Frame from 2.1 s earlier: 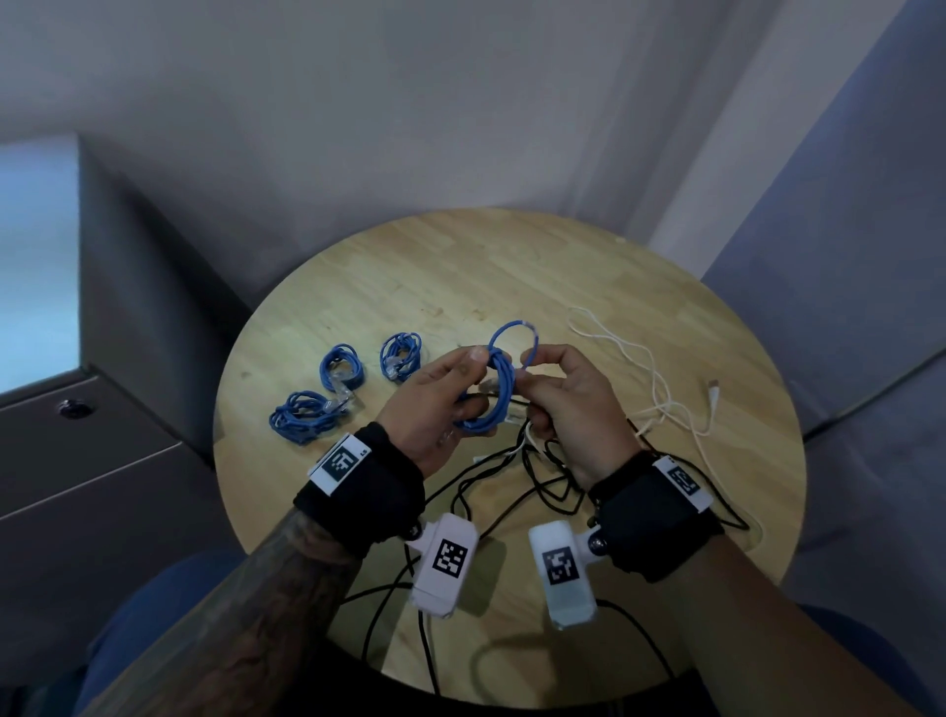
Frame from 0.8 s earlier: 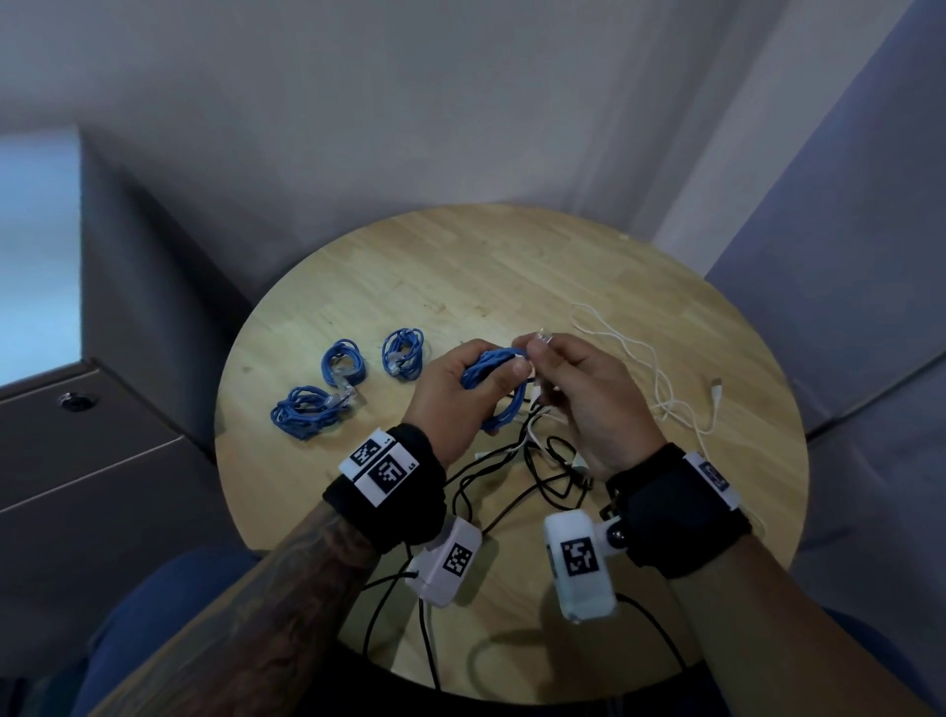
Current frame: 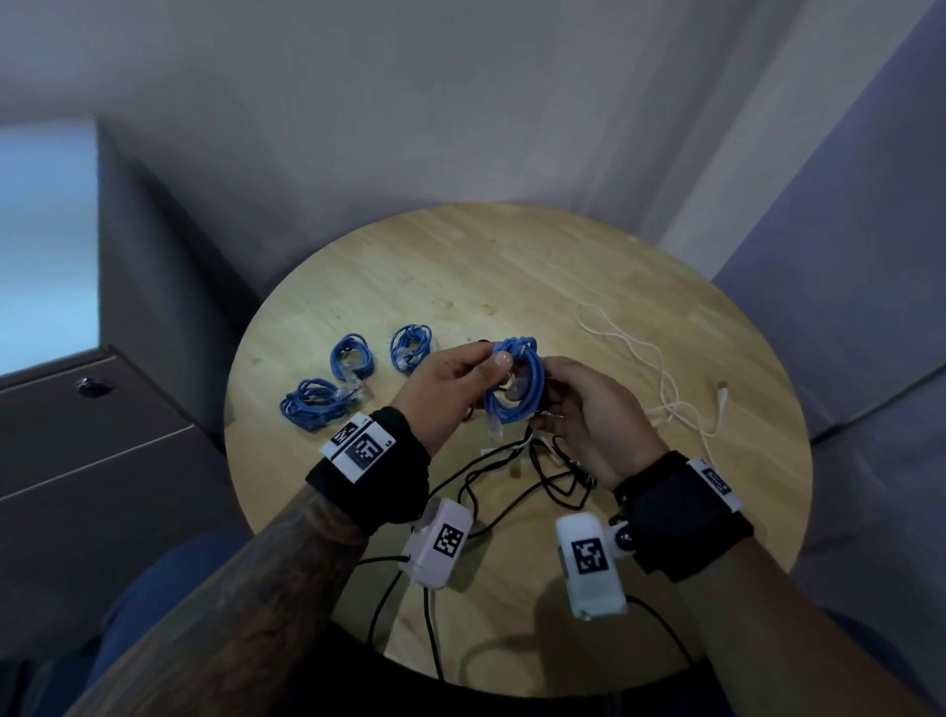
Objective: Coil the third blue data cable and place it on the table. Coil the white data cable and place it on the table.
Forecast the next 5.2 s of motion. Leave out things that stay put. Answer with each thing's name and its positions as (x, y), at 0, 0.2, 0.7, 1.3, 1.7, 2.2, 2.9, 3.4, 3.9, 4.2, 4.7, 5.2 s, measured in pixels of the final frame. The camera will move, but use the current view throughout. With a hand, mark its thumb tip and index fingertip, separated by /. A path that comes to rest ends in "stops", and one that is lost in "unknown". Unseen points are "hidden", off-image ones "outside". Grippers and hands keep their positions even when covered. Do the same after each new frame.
blue data cable: (514, 378) (514, 389) (491, 451) (408, 435) (424, 437) (487, 405) (487, 405) (478, 391) (390, 398) (390, 398) hidden hidden
white data cable: (665, 384) (665, 384) (665, 384) (665, 384) (665, 384) (683, 367) (604, 366) (672, 326) (756, 279) (723, 260) (785, 230) (779, 149)
left hand: (492, 356)/(510, 362) (493, 356)/(510, 364) (485, 389)/(475, 385) (396, 404)/(391, 403) (420, 407)/(409, 383) (508, 436)/(518, 433) (539, 322)/(546, 305) (468, 412)/(471, 374) (555, 359)/(548, 303) (539, 361)/(544, 361) (527, 323)/(534, 326) (542, 335)/(567, 297)
right hand: (539, 361)/(510, 370) (497, 391)/(497, 399) (512, 410)/(518, 432) (612, 391)/(600, 379) (621, 439)/(616, 416) (650, 344)/(652, 351) (552, 357)/(540, 337) (610, 324)/(596, 341) (674, 271)/(627, 282) (706, 265)/(665, 270) (716, 264)/(708, 282) (592, 306)/(573, 322)

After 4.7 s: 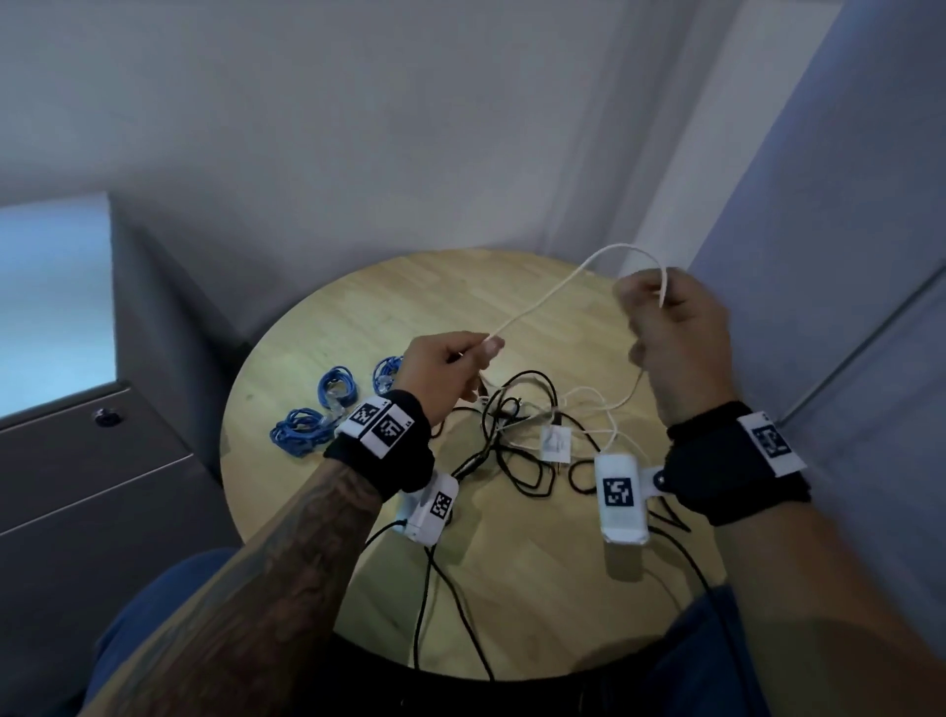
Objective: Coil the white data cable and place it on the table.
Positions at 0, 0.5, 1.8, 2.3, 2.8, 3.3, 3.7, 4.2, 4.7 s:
white data cable: (621, 248) (611, 202) (603, 348) (497, 365) (456, 392) (510, 388) (450, 380) (484, 397) (417, 360)
left hand: (487, 344)/(493, 346) (498, 351)/(516, 318) (426, 337)/(443, 354) (476, 368)/(485, 393) (433, 337)/(449, 328) (486, 384)/(506, 401) (413, 328)/(428, 319) (481, 373)/(496, 408) (410, 324)/(428, 328)
right hand: (624, 283)/(620, 297) (532, 322)/(519, 337) (605, 398)/(576, 312) (514, 349)/(514, 365) (470, 424)/(463, 432) (532, 363)/(514, 354) (464, 429)/(469, 452) (531, 357)/(521, 364) (462, 418)/(460, 438)

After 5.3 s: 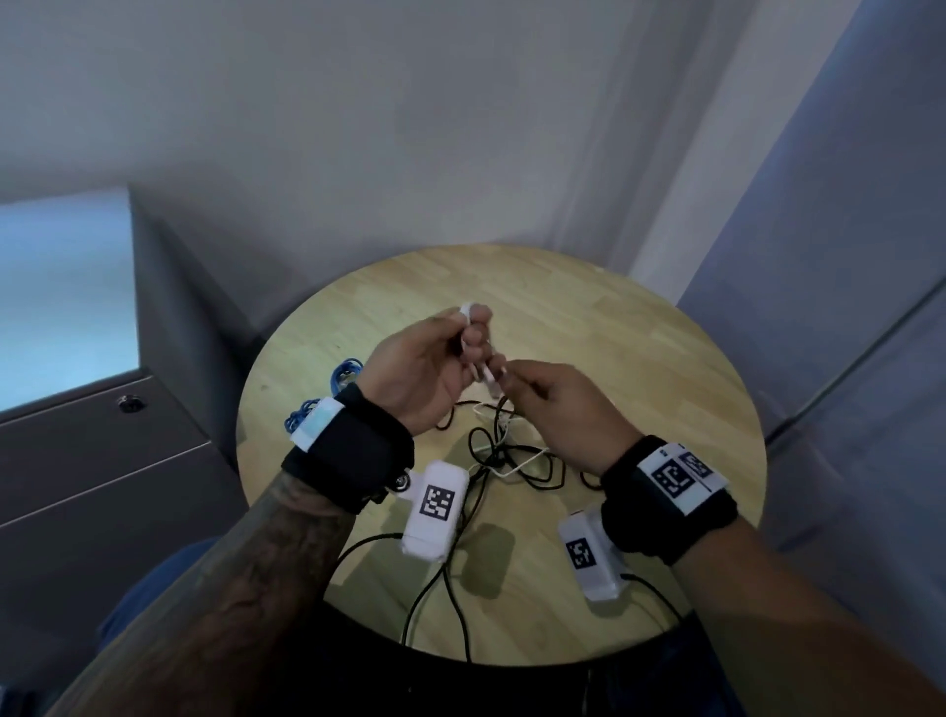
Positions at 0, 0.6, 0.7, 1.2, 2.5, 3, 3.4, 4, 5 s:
white data cable: (479, 352) (514, 380) (510, 380) (442, 346) (483, 448) (490, 453) (482, 442) (499, 448) (492, 466)
left hand: (461, 323)/(481, 323) (493, 372)/(517, 396) (493, 366)/(517, 383) (417, 315)/(434, 315) (455, 425)/(461, 432) (474, 431)/(485, 435) (466, 428)/(478, 421) (482, 467)/(496, 423) (487, 449)/(475, 458)
right hand: (500, 373)/(493, 398) (548, 336)/(543, 352) (548, 340)/(538, 354) (472, 417)/(487, 439) (509, 442)/(500, 439) (509, 422)/(506, 417) (481, 453)/(474, 417) (493, 424)/(495, 420) (500, 432)/(489, 435)

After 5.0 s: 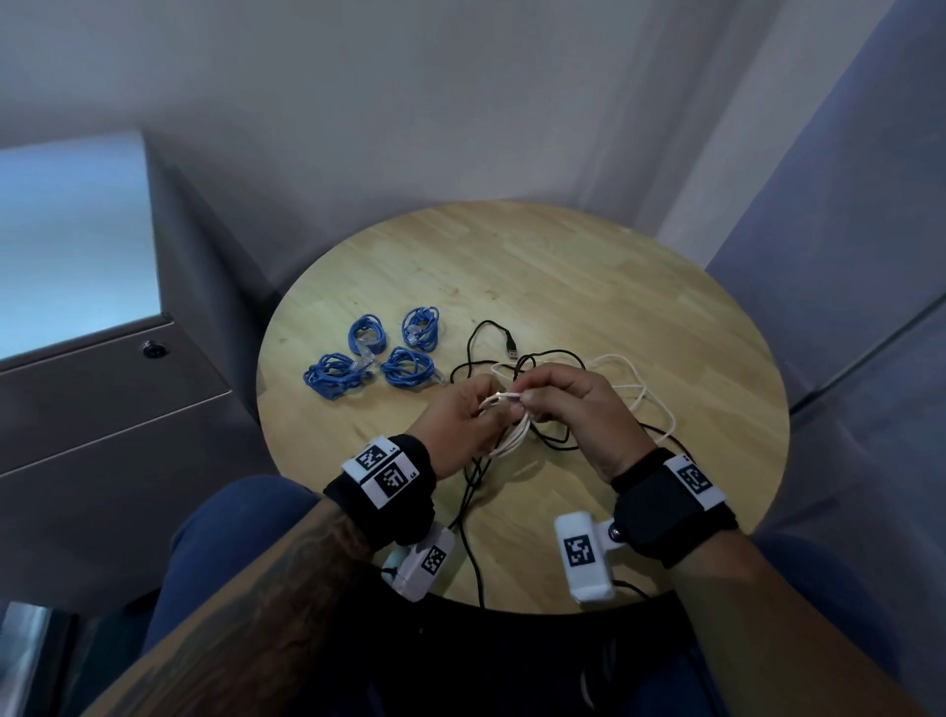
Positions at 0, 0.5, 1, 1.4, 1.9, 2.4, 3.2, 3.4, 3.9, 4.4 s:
white data cable: (510, 423) (525, 430) (505, 404) (505, 410) (493, 418) (467, 428) (429, 421) (419, 419) (395, 414) (395, 414)
white data cable: (628, 384) (628, 384) (628, 384) (628, 384) (628, 384) (628, 384) (610, 384) (541, 349) (657, 297) (599, 331)
left hand: (505, 407)/(492, 415) (508, 417)/(511, 428) (488, 390)/(490, 392) (489, 395)/(496, 392) (479, 400)/(485, 401) (454, 401)/(459, 403) (472, 375)/(472, 364) (519, 385)/(530, 344) (572, 378)/(566, 354) (570, 313)/(573, 318)
right hand: (520, 390)/(508, 392) (550, 355)/(547, 368) (539, 376)/(537, 374) (498, 399)/(518, 399) (491, 410)/(506, 402) (484, 404)/(495, 407) (517, 388)/(529, 401) (536, 344)/(527, 356) (652, 258)/(640, 277) (631, 280)/(646, 300)

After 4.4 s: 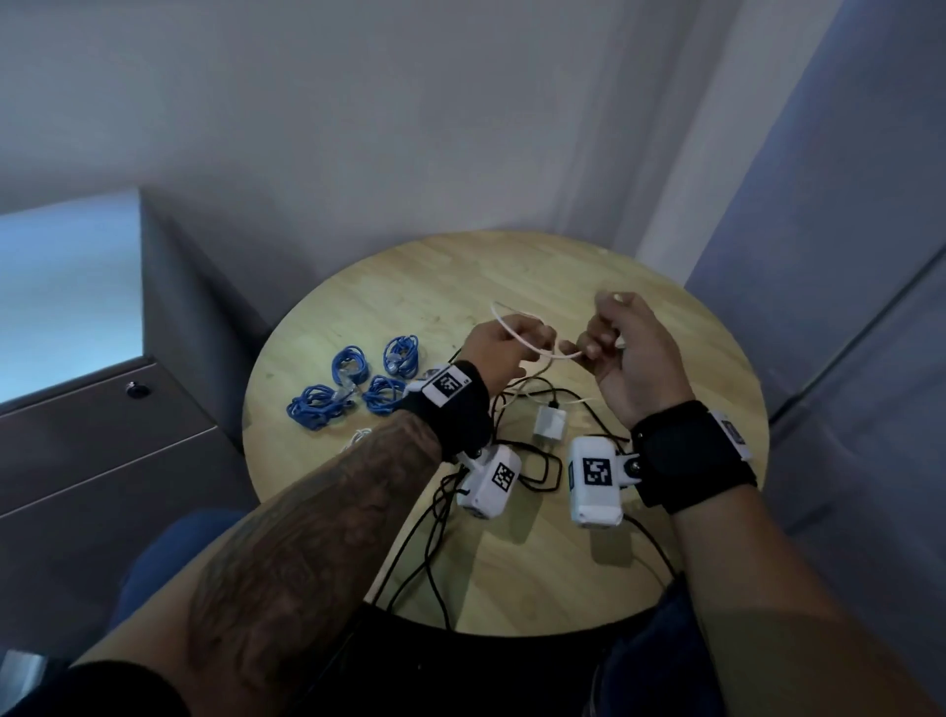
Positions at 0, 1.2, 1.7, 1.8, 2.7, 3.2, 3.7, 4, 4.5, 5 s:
white data cable: (554, 349) (580, 303) (608, 317) (595, 330) (483, 375) (442, 387) (472, 366) (431, 369) (474, 375) (421, 358)
left hand: (537, 334)/(541, 339) (516, 324)/(517, 305) (494, 386)/(504, 393) (481, 380)/(490, 391) (472, 386)/(489, 384) (429, 352)/(443, 342) (458, 365)/(473, 365) (408, 343)/(422, 336) (471, 359)/(493, 390) (404, 335)/(422, 332)
right hand: (586, 299)/(601, 317) (548, 315)/(528, 327) (613, 285)/(592, 294) (595, 327)/(588, 325) (514, 360)/(511, 374) (456, 436)/(467, 457) (517, 356)/(508, 359) (457, 421)/(461, 435) (512, 348)/(497, 338) (457, 416)/(466, 440)

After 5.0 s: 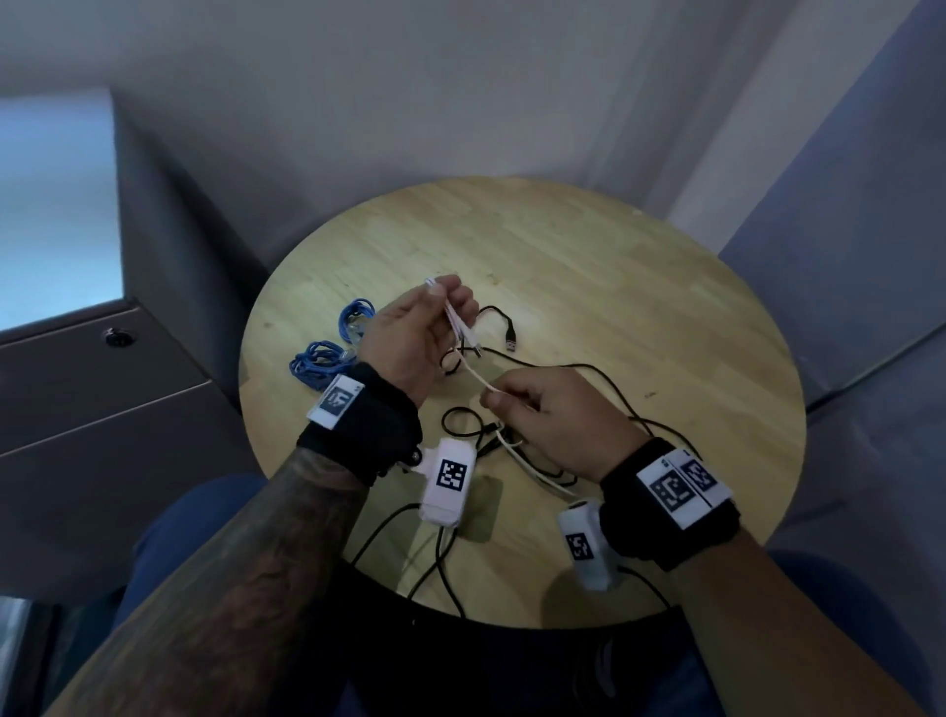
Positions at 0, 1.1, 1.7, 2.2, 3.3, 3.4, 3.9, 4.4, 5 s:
white data cable: (460, 328) (510, 359) (439, 324) (516, 339) (509, 354) (515, 363) (518, 371) (527, 367) (528, 386)
left hand: (428, 294)/(448, 292) (496, 327)/(510, 354) (422, 286)/(434, 284) (498, 318)/(515, 349) (478, 319)/(485, 324) (489, 329)/(492, 333) (503, 344)/(503, 345) (508, 349)/(503, 342) (521, 351)/(519, 367)
right hand: (488, 393)/(496, 420) (543, 336)/(537, 352) (469, 402)/(487, 433) (538, 341)/(517, 325) (531, 351)/(518, 346) (539, 348)/(522, 343) (536, 356)/(523, 336) (518, 353)/(522, 337) (544, 336)/(531, 335)

